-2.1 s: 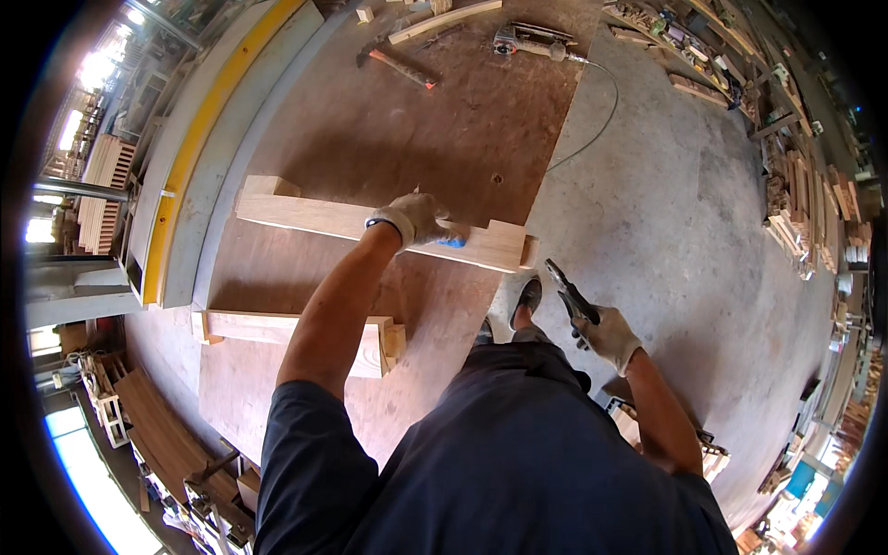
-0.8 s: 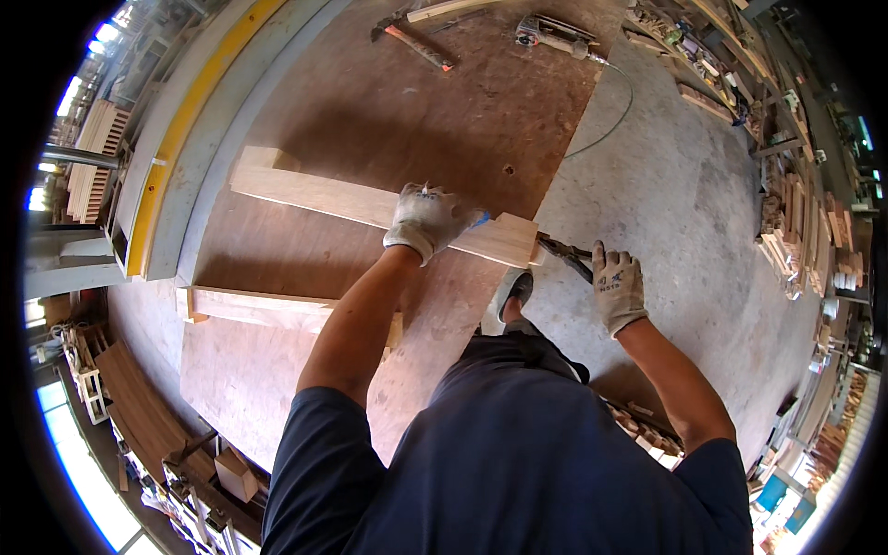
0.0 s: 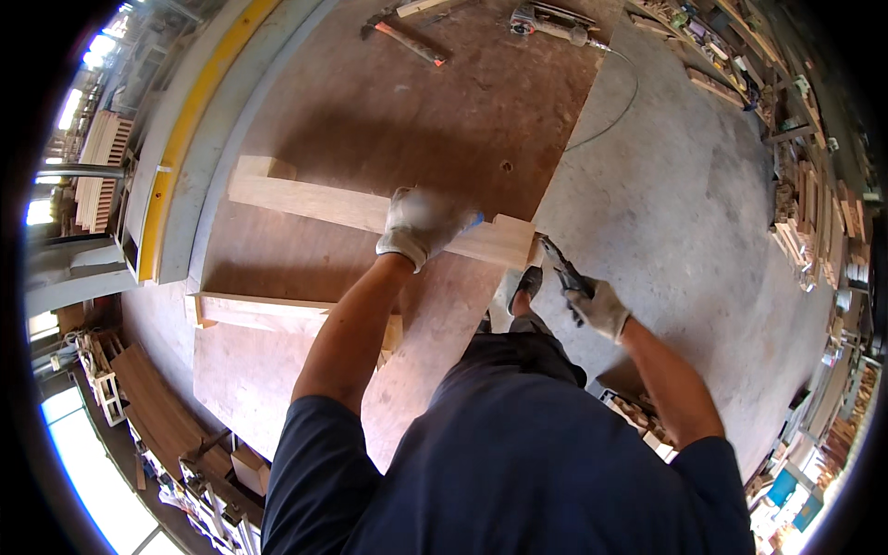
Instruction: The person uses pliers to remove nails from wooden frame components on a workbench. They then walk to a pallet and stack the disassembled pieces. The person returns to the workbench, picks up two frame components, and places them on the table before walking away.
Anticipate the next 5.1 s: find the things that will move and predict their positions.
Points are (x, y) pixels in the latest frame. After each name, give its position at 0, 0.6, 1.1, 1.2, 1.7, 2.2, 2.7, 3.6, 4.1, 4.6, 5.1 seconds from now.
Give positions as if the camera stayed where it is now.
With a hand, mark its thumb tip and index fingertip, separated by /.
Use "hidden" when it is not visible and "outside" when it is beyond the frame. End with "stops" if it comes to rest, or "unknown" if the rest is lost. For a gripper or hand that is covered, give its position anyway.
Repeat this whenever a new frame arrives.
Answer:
black-handled pliers: (565, 269) (576, 264) (566, 265) (566, 265) (566, 264) (563, 282) (588, 293) (579, 304) (576, 297) (563, 276) (563, 268)
wooden beam with block ends: (383, 215) (380, 214) (378, 212) (379, 212) (380, 213) (383, 216) (383, 214) (390, 208) (396, 190) stops
left hand: (474, 215)/(456, 215) (477, 214)/(454, 211) (478, 213)/(453, 212) (478, 214)/(452, 214) (479, 212)/(454, 210) (477, 211)/(460, 209) (459, 244)/(451, 192) (440, 258)/(446, 203) (449, 232)/(443, 183) (457, 245)/(455, 187) (459, 246)/(457, 186)
right hand: (566, 295)/(564, 297) (591, 290)/(596, 269) (604, 282)/(601, 249) (604, 281)/(600, 249) (598, 291)/(603, 280) (568, 305)/(570, 305) (584, 316)/(585, 318) (576, 328)/(577, 327) (576, 326)/(580, 317) (582, 304)/(587, 280) (593, 294)/(595, 263)

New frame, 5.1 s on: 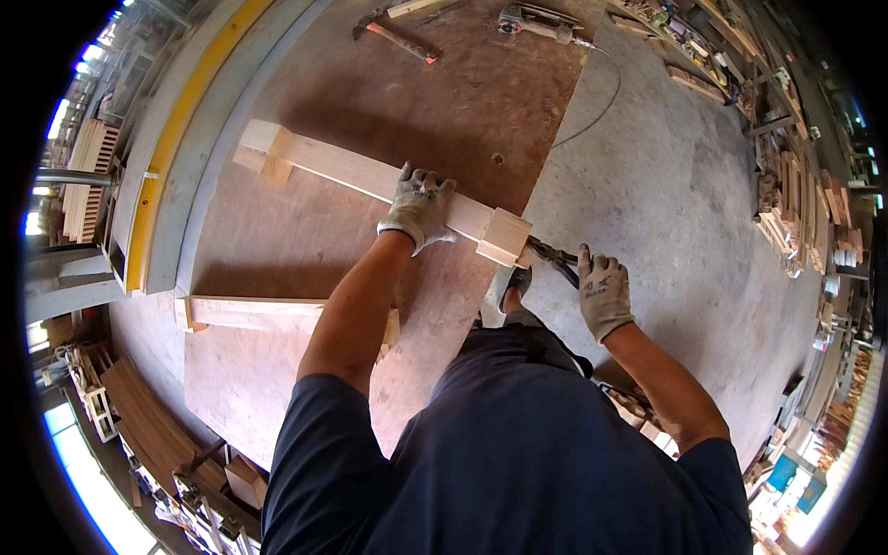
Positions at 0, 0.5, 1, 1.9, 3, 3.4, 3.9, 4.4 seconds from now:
left hand: (453, 239)/(450, 181) (453, 240)/(450, 181) (449, 242)/(446, 184) (452, 234)/(453, 183) (461, 223)/(454, 166) stops
right hand: (587, 282)/(588, 251) (575, 290)/(587, 294) (559, 298)/(560, 295) (593, 278)/(596, 261) (562, 290)/(564, 292) (586, 280)/(591, 251) (589, 276)/(591, 246) (584, 276)/(598, 276)

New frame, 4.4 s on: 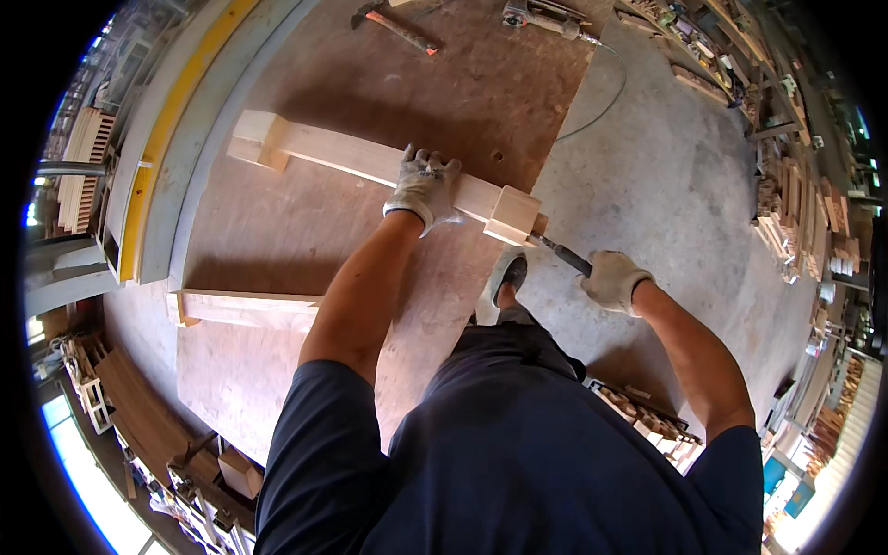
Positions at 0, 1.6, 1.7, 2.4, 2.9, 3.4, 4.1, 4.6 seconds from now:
black-handled pliers: (566, 255) (390, 135) (390, 135) (390, 135) (390, 135) (390, 135) (390, 135) hidden
wooden beam with block ends: (390, 165) (388, 193) (388, 192) (452, 226) (443, 224) (508, 300) (577, 389) (595, 432)
wooden beam with block ends: (273, 309) (258, 315) (258, 312) (278, 381) (279, 365) (333, 365) (415, 313) (549, 273)
left hand: (460, 218)/(455, 161) (412, 309)/(380, 277) (411, 310)/(380, 279) (365, 374)/(335, 361) (283, 356)/(265, 374) (355, 373)/(328, 379) (447, 383)/(416, 368) (534, 341)/(528, 311)
right hand: (582, 279)/(597, 279) (497, 266)/(507, 215) (498, 266)/(508, 216) (541, 299)/(548, 249) (462, 259)/(472, 217) (523, 337)/(544, 301) (575, 424)/(586, 402) (584, 449)/(590, 438)

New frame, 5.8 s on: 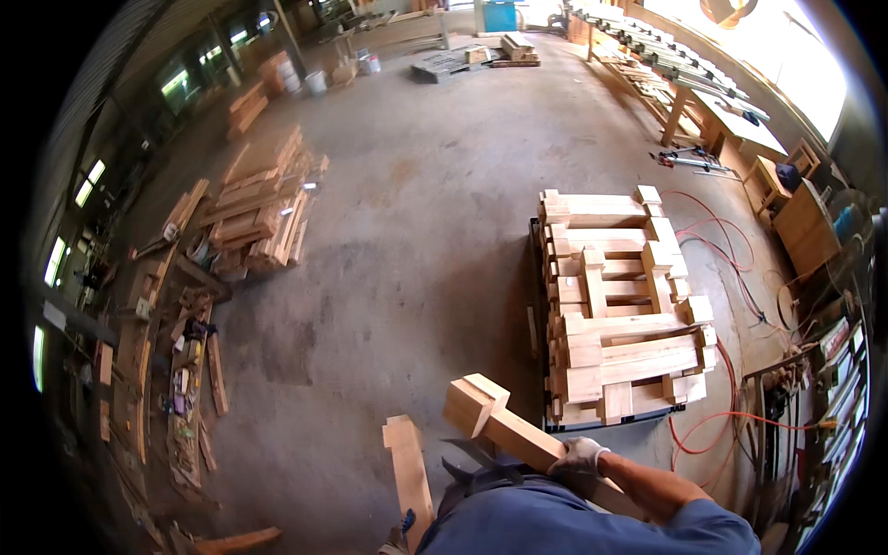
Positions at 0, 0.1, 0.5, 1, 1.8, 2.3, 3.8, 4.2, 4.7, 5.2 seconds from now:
wooden beam with block ends: (547, 452) (541, 443) (547, 413) (536, 374) (548, 340) (519, 312) (627, 314) (626, 321) (635, 302) (635, 302)
wooden beam with block ends: (412, 497) (404, 483) (390, 407) (389, 327) (444, 222) (472, 192) (473, 202) (473, 204) (502, 209) (535, 212)
left hand: (406, 504)/(415, 501) (401, 491)/(410, 489) (392, 418)/(403, 420) (372, 335)/(382, 346) (433, 226)/(435, 244) (464, 185)/(459, 207) (452, 199)/(446, 207) (452, 200)/(446, 209) (482, 206)/(479, 216) (512, 218)/(533, 232)
right hand: (547, 472)/(561, 457) (547, 462)/(561, 446) (544, 421)/(562, 415) (520, 359)/(535, 371) (544, 318)/(547, 339) (513, 293)/(513, 315) (545, 306)/(564, 315) (545, 315)/(560, 320) (569, 272)/(579, 291) (517, 296)/(522, 304)

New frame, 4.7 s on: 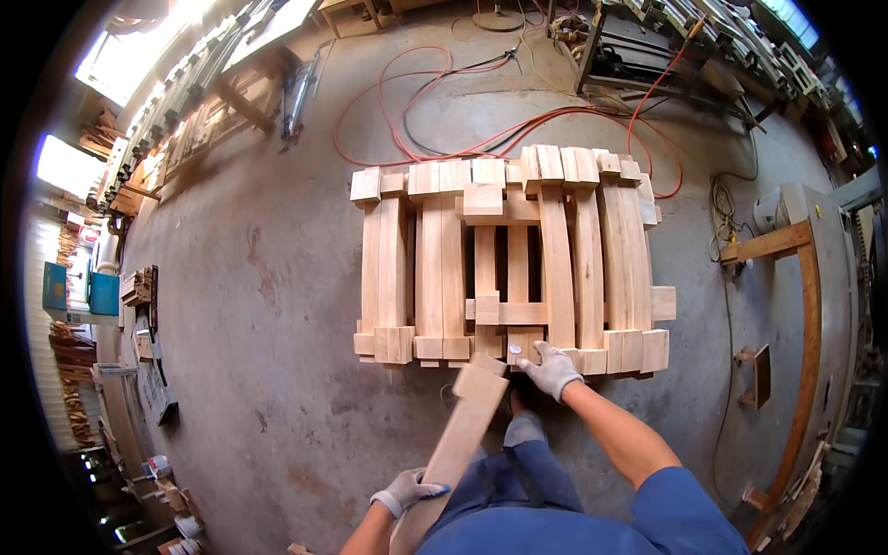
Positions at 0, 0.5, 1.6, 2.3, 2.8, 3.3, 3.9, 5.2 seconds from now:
wooden beam with block ends: (447, 465) (446, 418) (501, 297) (520, 258) (517, 264) stops
left hand: (443, 488)/(442, 476) (472, 459)/(480, 423) (524, 284)/(498, 297) (514, 307)/(494, 286) (493, 412)/(485, 402) (451, 439)/(445, 432) (454, 434)/(448, 428) (443, 507)/(439, 502)
right hand: (523, 362)/(539, 342) (592, 456)/(581, 436) (512, 449)/(539, 417) (531, 361)/(525, 353) (522, 428)/(523, 429) (560, 409)/(561, 412) (587, 419)/(588, 424) (573, 459)/(573, 461)

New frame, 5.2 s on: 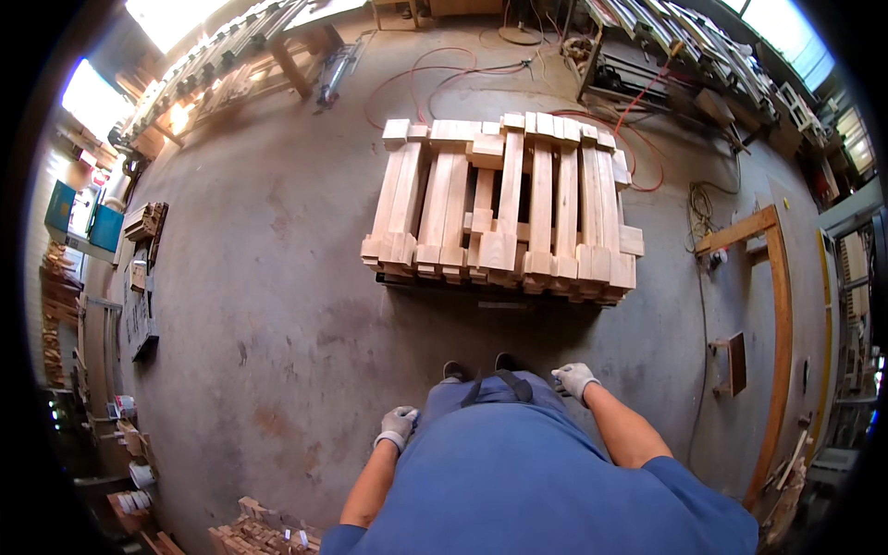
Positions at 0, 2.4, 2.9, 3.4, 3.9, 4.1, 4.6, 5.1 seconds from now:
left hand: (418, 413)/(414, 411) (405, 425)/(410, 428) (365, 434)/(370, 437) (365, 410)/(374, 418) (279, 353)/(287, 357) (289, 350)/(297, 354) (197, 310)/(203, 312) (227, 290)/(234, 294)
right hand: (552, 371)/(552, 377) (547, 339)/(552, 337) (423, 322)/(432, 322) (364, 273)/(370, 274) (241, 257)/(246, 258) (266, 239)/(270, 238) (250, 224)/(252, 223) (234, 191)/(236, 191)

